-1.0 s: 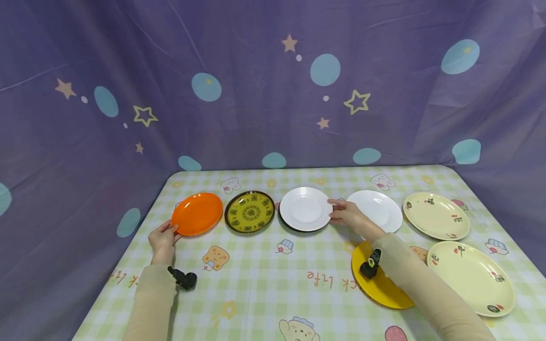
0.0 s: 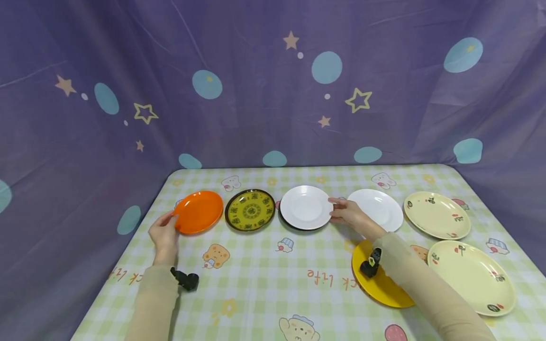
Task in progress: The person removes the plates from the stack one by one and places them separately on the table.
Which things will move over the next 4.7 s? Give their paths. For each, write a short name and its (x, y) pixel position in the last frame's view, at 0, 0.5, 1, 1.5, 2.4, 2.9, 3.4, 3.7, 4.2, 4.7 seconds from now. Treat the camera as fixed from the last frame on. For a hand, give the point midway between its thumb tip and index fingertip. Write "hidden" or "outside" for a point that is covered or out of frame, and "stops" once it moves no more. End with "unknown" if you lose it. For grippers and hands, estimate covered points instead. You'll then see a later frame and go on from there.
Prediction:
left hand: (170, 213) (188, 203) (211, 200) (237, 199) (266, 204) (272, 204) stops

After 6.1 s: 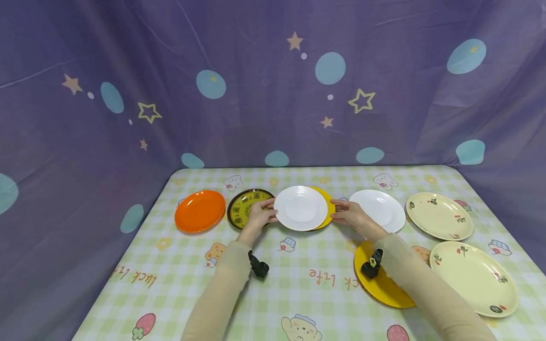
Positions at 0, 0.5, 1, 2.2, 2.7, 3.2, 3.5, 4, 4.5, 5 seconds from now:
small white plate: (301, 207) (297, 210) (292, 213) (269, 222) (258, 226) (246, 230) (237, 233) (223, 240) (211, 248) (201, 254)
left hand: (271, 205) (267, 207) (262, 209) (239, 214) (227, 217) (216, 220) (207, 224) (191, 232) (179, 239) (171, 244)

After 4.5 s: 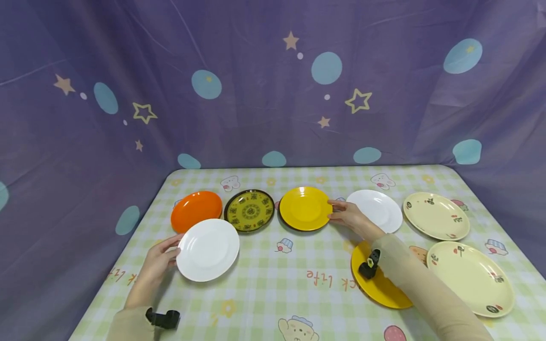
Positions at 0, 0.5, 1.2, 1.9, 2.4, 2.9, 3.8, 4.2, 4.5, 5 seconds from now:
small white plate: (207, 250) (198, 256) (186, 265) (181, 270) stops
left hand: (175, 241) (167, 246) (157, 253) (153, 259) (150, 262) (152, 263) (155, 242) (173, 232) (199, 221) (234, 212)

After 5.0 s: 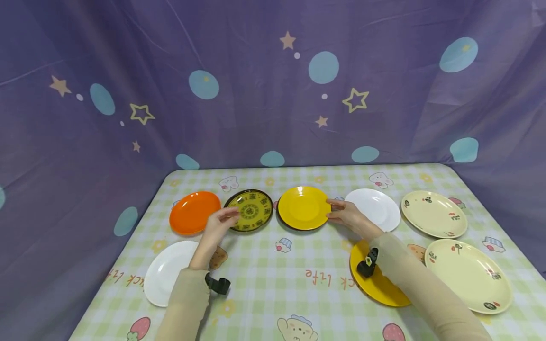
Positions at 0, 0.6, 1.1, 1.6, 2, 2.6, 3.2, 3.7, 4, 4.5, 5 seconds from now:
left hand: (232, 213) (258, 207) (267, 204) (272, 202) stops

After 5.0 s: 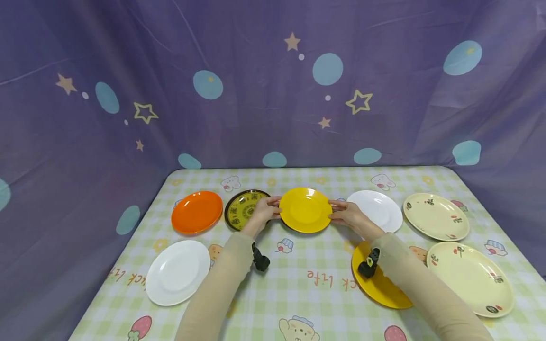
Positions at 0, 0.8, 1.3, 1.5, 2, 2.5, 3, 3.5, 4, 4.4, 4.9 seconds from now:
small yellow plate: (305, 210) (298, 212) (291, 216) (287, 218) (279, 224) (273, 232) (264, 242) (256, 250) (251, 258) (248, 261) (245, 265)
left hand: (276, 203) (269, 206) (261, 210) (256, 212) (248, 217) (241, 222) (234, 228) (229, 233) (225, 238) (223, 239) (222, 241)

